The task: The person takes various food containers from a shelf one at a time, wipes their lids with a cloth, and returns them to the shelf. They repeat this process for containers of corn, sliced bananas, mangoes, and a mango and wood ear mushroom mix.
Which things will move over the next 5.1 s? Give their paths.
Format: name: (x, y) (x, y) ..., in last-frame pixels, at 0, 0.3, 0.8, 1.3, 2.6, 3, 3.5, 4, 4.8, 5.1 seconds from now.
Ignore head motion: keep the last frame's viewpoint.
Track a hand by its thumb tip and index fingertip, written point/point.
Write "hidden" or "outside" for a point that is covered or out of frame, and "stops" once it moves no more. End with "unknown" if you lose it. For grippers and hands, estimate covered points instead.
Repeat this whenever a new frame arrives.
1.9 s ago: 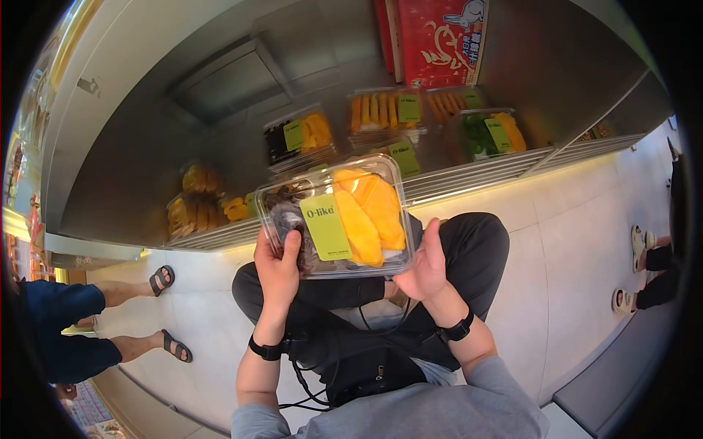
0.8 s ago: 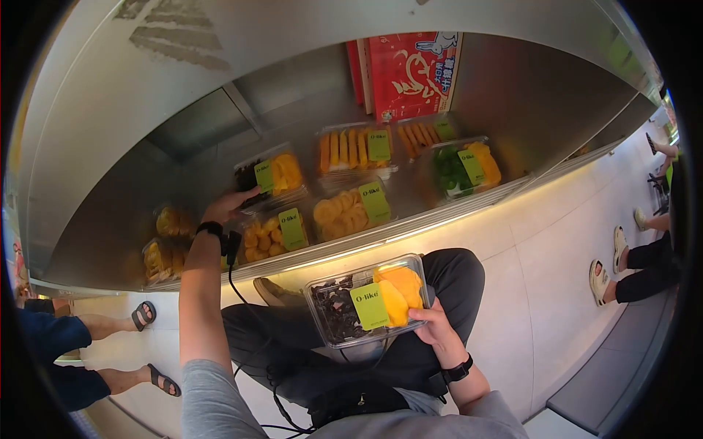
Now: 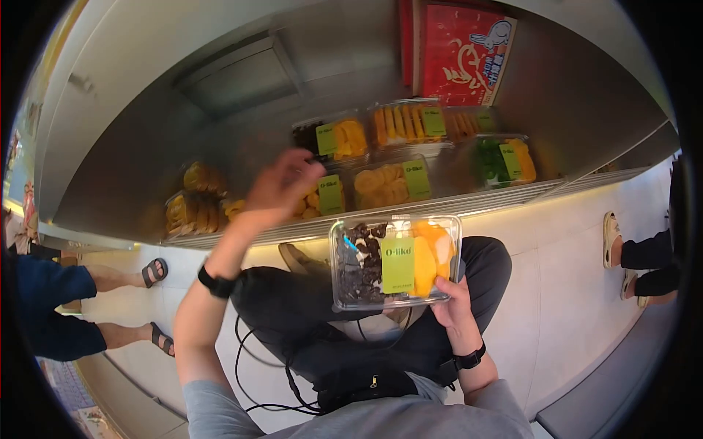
clear box of mango and dark strips: (395, 263) (367, 265) (256, 171) (248, 152) (262, 162) (265, 164) (267, 169) stops
clear box of mango and dark strips: (330, 139) (330, 139) (330, 139) (330, 139) (330, 139) (330, 139) (332, 137) (321, 134) (367, 307) (382, 289)
dark gray cloth: (459, 271) (443, 270) (406, 281) (419, 279) (415, 282) (414, 281) (422, 285) (430, 282) (424, 285) (363, 322)
left hand: (320, 174)/(310, 160) (336, 243)/(318, 211) (195, 141)/(205, 145) (221, 125)/(219, 128) (273, 182)/(264, 151) (280, 155)/(276, 139) (308, 147)/(291, 152) (268, 147)/(271, 139) (315, 322)/(318, 294) (310, 317)/(317, 290)
right hand: (438, 280)/(433, 250) (416, 279)/(423, 243) (406, 288)/(406, 261) (422, 280)/(423, 263) (414, 284)/(417, 266) (415, 285)/(416, 267) (423, 287)/(422, 270) (445, 280)/(438, 266) (405, 315)/(402, 282) (371, 343)/(350, 322)

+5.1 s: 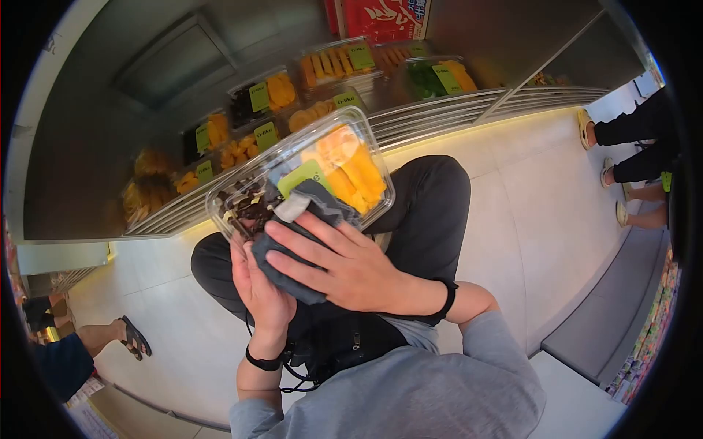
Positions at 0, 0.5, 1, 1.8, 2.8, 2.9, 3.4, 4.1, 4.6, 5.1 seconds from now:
clear box of mango and dark strips: (301, 184) (291, 176) (332, 184) (240, 169) (199, 132) stops
clear box of mango and dark strips: (263, 97) (263, 97) (263, 97) (263, 97) (263, 97) (263, 97) (263, 97) (263, 96) (256, 86) (241, 141)
dark gray cloth: (301, 239) (296, 222) (304, 230) (314, 240) (341, 208) (340, 209) (341, 209) (350, 210) (351, 209) (379, 181)
left hand: (248, 246)/(251, 217) (230, 231)/(239, 205) (272, 214)/(285, 200) (193, 189)/(196, 191) (173, 143)/(176, 146) (175, 151)/(177, 155) (186, 139)/(180, 135) (257, 107)/(240, 109) (234, 80)/(228, 89) (196, 174)/(205, 160)
right hand: (318, 265)/(284, 238) (304, 254)/(270, 233) (393, 172)/(357, 156) (347, 207)/(311, 220) (362, 189)/(341, 198) (361, 189)/(341, 199) (360, 190)/(341, 199) (370, 191)/(350, 199) (369, 192)/(349, 198) (381, 188)/(376, 158)

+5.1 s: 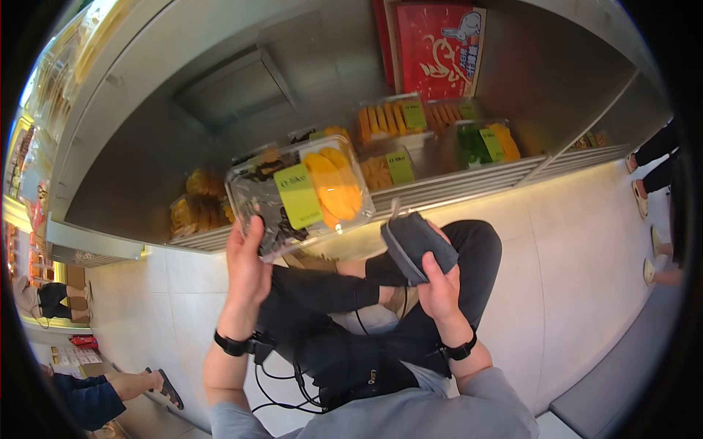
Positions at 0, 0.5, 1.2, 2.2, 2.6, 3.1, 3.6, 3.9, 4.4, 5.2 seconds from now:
clear box of mango and dark strips: (300, 194) (327, 251) (345, 235) (357, 229) (354, 225) (297, 191) (243, 149) (250, 160) (255, 168) (257, 163)
dark gray cloth: (418, 248) (343, 272) (340, 234) hidden hidden (353, 260) (365, 253) (365, 252) (365, 253) (365, 257)
left hand: (255, 217)/(264, 204) (271, 278)/(286, 254) (275, 270)/(290, 250) (311, 249)/(316, 239) (319, 242)/(312, 232) (247, 203)/(250, 203) (211, 153)/(212, 155) (220, 155)/(219, 159) (224, 189)/(221, 177) (313, 156)/(295, 156)
right hand: (420, 255)/(419, 227) (352, 298)/(323, 266) (336, 267)/(315, 232) (418, 240)/(374, 228) (406, 247)/(382, 230) (386, 239)/(356, 242) (382, 236)/(363, 241) (380, 235)/(363, 241) (378, 238)/(362, 243) (374, 246)/(359, 251)

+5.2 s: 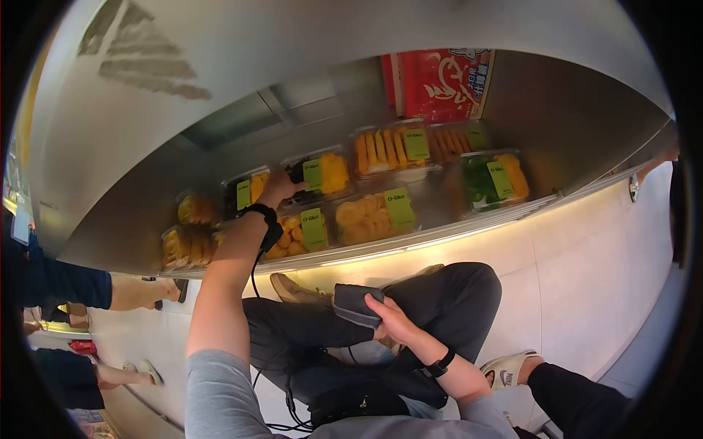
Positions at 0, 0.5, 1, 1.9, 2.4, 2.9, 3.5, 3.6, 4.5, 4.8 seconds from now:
clear box of mango and dark strips: (316, 175) (307, 168) (279, 220) (338, 289) (330, 287) (331, 287) (333, 273) (357, 284) (267, 216) (237, 183)
dark gray cloth: (358, 305) (357, 306) (398, 288) (369, 275) (374, 268) (371, 267) (417, 257) (408, 264) (335, 312) (345, 309)
left hand: (308, 186)/(289, 184) (290, 169)/(280, 171) (254, 246)/(253, 231) (287, 310)/(294, 286) (276, 311)/(285, 288) (276, 312)/(285, 290) (269, 296)/(287, 279) (288, 295)/(304, 278) (215, 219)/(222, 225) (201, 179)/(202, 183)
right hand: (368, 295)/(352, 297) (366, 295)/(351, 299) (397, 302)/(398, 269) (357, 312)/(349, 275) (369, 308)/(358, 280) (369, 306)/(354, 282) (424, 276)/(423, 243) (403, 282)/(396, 251) (361, 307)/(338, 291) (358, 306)/(344, 292)

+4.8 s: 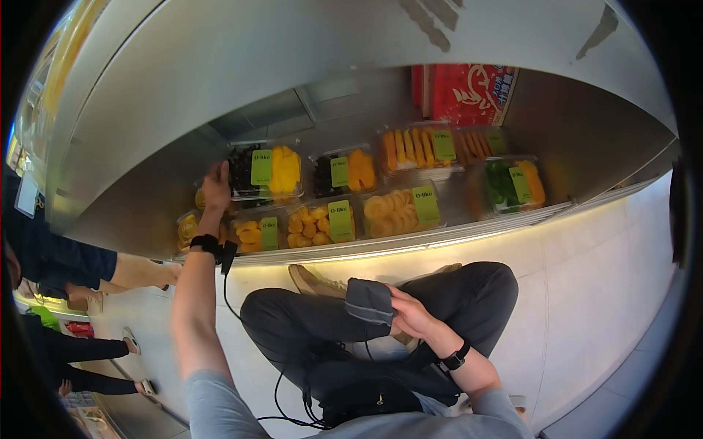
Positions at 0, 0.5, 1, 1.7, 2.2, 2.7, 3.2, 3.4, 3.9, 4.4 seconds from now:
clear box of mango and dark strips: (343, 172) (343, 172) (343, 172) (344, 171) (344, 171) (337, 161) (302, 213) (333, 261) (348, 279) (356, 279)
dark gray cloth: (370, 302) (369, 299) (370, 301) (377, 308) (373, 310) (376, 311) (395, 301) (433, 288) (360, 309) (371, 306)
left hand: (226, 162)/(225, 167) (236, 177)/(233, 181) (245, 177)/(242, 174) (341, 177)/(321, 173) (339, 179)/(315, 169) (317, 143)/(311, 149) (248, 223)/(264, 215) (282, 270)/(292, 251) (297, 299)/(300, 275) (288, 301)/(304, 274)
right hand: (384, 299)/(369, 285) (383, 296)/(370, 284) (383, 300)/(370, 286) (385, 307)/(370, 292) (383, 309)/(369, 294) (387, 305)/(370, 294) (406, 303)/(395, 286) (432, 300)/(435, 273) (366, 331)/(352, 302) (381, 328)/(363, 304)

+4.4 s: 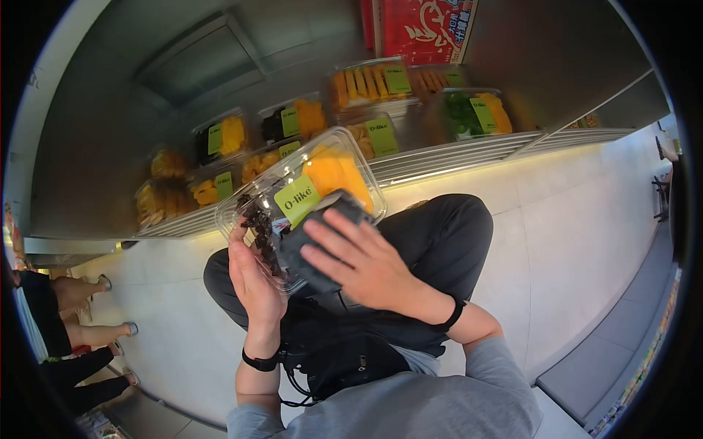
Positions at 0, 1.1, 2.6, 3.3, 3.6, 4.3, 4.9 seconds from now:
clear box of mango and dark strips: (301, 206) (289, 212) (256, 219) (212, 135) (217, 138) (217, 133) hidden
dark gray cloth: (324, 240) (342, 234) (342, 278) (347, 248) (346, 247) (363, 250) (355, 235)
left hand: (233, 244)/(250, 214) (221, 239)/(246, 215) (188, 205)/(196, 203) (180, 131)/(180, 136) (186, 146)/(185, 146) (288, 120)/(270, 117) (273, 128)/(269, 127)
right hand: (341, 266)/(313, 237) (369, 254)/(350, 230) (372, 253)/(338, 246) (363, 230)/(346, 230) (360, 233)/(344, 231) (375, 243)/(358, 234) (364, 242)/(348, 243)

